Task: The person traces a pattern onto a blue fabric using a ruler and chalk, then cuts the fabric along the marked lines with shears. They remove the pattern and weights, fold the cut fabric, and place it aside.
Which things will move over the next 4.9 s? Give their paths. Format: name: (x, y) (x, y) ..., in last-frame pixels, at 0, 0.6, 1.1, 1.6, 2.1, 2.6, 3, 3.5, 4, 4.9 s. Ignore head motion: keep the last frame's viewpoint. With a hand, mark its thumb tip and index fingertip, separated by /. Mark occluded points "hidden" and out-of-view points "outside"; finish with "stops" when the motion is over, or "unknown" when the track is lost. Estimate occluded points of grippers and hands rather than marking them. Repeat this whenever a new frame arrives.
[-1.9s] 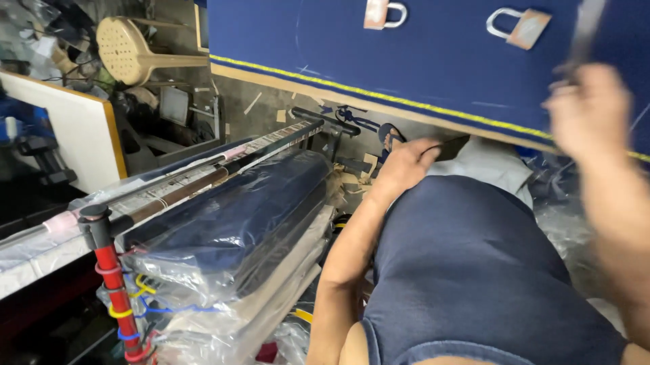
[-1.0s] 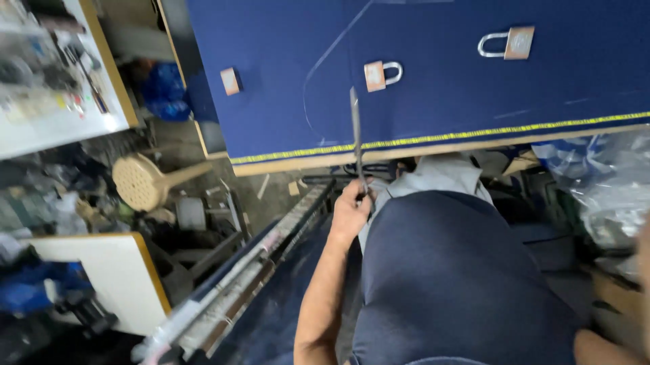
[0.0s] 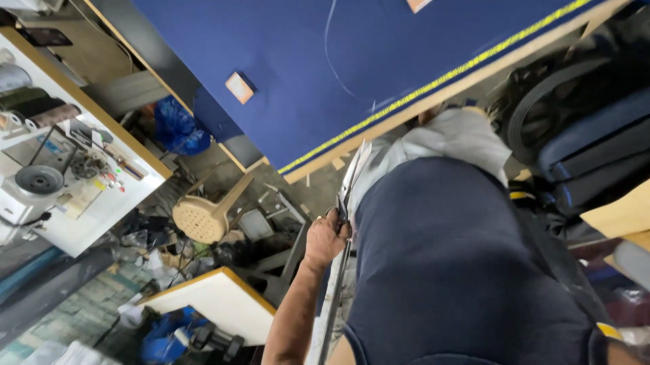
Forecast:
large metal tailor's shears: (347, 188) (360, 170) (365, 163) (365, 163) (364, 163) (364, 163) (355, 164) (320, 144) (327, 140) (333, 139)
left hand: (347, 226)/(336, 222) (365, 212)/(356, 207) (367, 205)/(360, 201) (364, 205)/(361, 201) (365, 206)/(369, 196) (365, 205)/(369, 196) (349, 204)/(351, 201) (285, 176)/(282, 167) (293, 169)/(296, 164) (302, 168)/(302, 164)

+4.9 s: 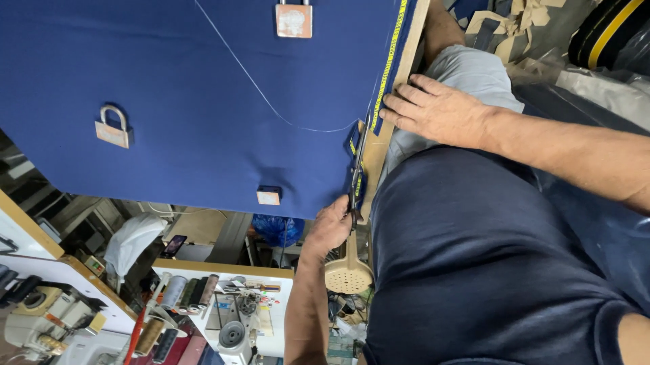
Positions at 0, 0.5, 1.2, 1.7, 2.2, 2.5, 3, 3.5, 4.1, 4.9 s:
large metal tailor's shears: (359, 164) (360, 159) (359, 151) (361, 133) (366, 116) (371, 100) (377, 76) (381, 68) (389, 34) outside
left hand: (354, 211)/(354, 205) (361, 203)/(360, 197) (363, 194)/(365, 187) (366, 182)/(368, 172) (371, 165)/(372, 157) (378, 151)/(379, 142) (384, 131)/(384, 121) (387, 120)/(388, 116) (400, 92)/(399, 88) (414, 47)/(408, 49)
right hand: (397, 117)/(381, 110) (406, 119)/(386, 114) (407, 117)/(381, 114) (408, 117)/(380, 114) (410, 114)/(380, 114) (411, 114)/(379, 114) (411, 112)/(382, 114) (421, 48)/(400, 22) (427, 36)/(401, 22) (434, 30)/(400, 24)

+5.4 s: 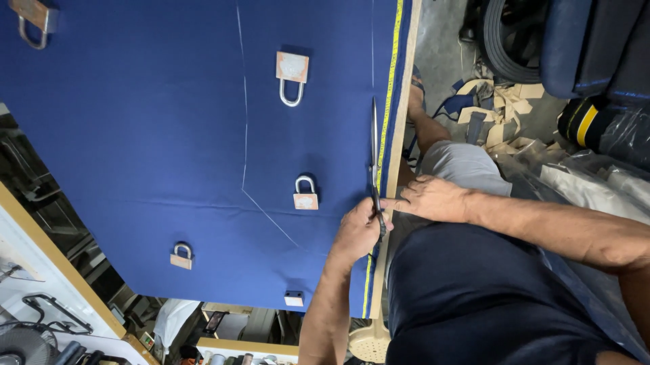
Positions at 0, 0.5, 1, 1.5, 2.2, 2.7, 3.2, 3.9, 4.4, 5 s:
large metal tailor's shears: (374, 168) (374, 152) (373, 155) (371, 133) (372, 111) (371, 91) (372, 74) (370, 35) (370, 10) outside
left hand: (389, 212)/(388, 206) (386, 197)/(386, 192) (387, 198)/(387, 191) (386, 180)/(384, 173) (386, 160)/(388, 155) (385, 142)/(387, 137) (385, 126)/(386, 122) (385, 92)/(383, 89) (379, 69)/(382, 69) (382, 43)/(382, 46)
right hand: (405, 201)/(385, 201) (400, 204)/(396, 202) (401, 145)/(388, 118) (401, 132)/(384, 109) (401, 126)/(385, 105) (401, 122)/(386, 102) (401, 121)/(387, 105) (405, 119)/(388, 106) (406, 114)/(386, 103) (413, 99)/(390, 95)

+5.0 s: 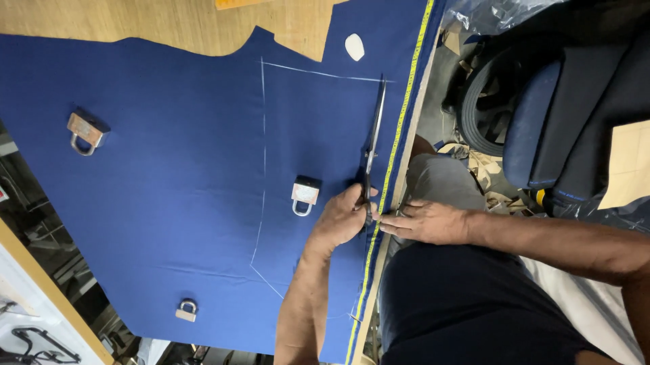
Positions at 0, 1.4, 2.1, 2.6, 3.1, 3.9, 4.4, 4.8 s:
large metal tailor's shears: (370, 154) (406, 134) (465, 89) (466, 76) (464, 72) (460, 73) (449, 71) (439, 73)
left hand: (378, 203)/(377, 195) (438, 188)/(424, 186) (541, 101)/(528, 89) (545, 82)/(539, 69) (553, 70)/(548, 57) (540, 67)/(541, 55) (528, 65)/(531, 56) (515, 67)/(519, 59)
right hand: (398, 233)/(381, 227) (408, 37)/(391, 19) (414, 43)/(402, 22) (413, 52)/(403, 20) (418, 59)/(401, 20) stops

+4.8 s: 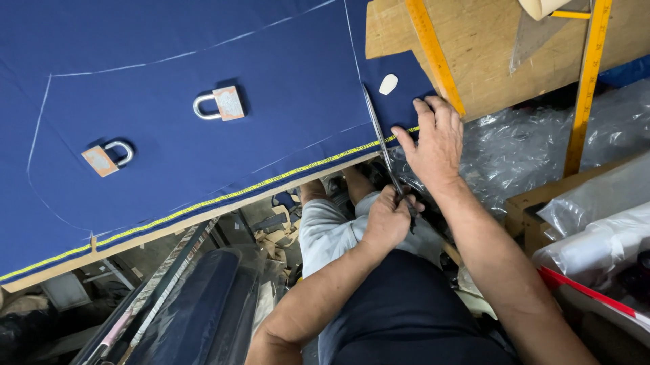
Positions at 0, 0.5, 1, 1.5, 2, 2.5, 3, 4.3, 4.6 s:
large metal tailor's shears: (384, 151) (381, 141) (375, 127) (370, 112) (367, 97) (364, 79) (356, 44) (290, 254) (266, 245)
left hand: (412, 194)/(415, 193) (408, 185)/(413, 188) (402, 174)/(406, 176) (396, 160)/(400, 159) (393, 144)/(398, 143) (390, 126)/(393, 126) (383, 98)/(385, 95) (308, 292)/(301, 292) (280, 283)/(271, 281)

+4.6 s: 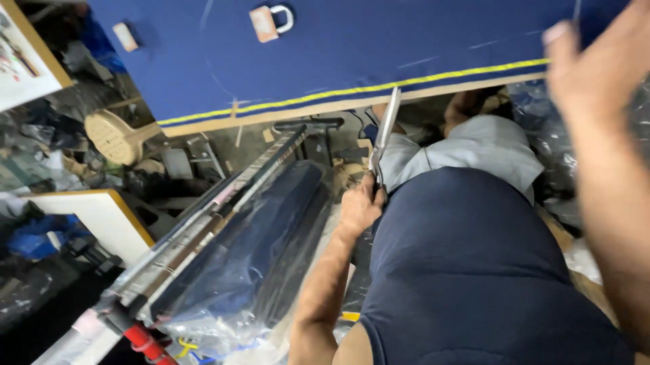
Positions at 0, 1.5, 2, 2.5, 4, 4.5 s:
large metal tailor's shears: (379, 150) (522, 36) (555, 34) (596, 10) (298, 88) (324, 82)
blue selvage strip with yellow stripe: (427, 80) (427, 80) (427, 80) (467, 74) outside hidden
left hand: (383, 189)/(373, 186) (465, 59)/(451, 55) (507, 64)/(490, 57) (520, 53)/(516, 53) (302, 136)/(307, 116) (341, 131)/(347, 125)

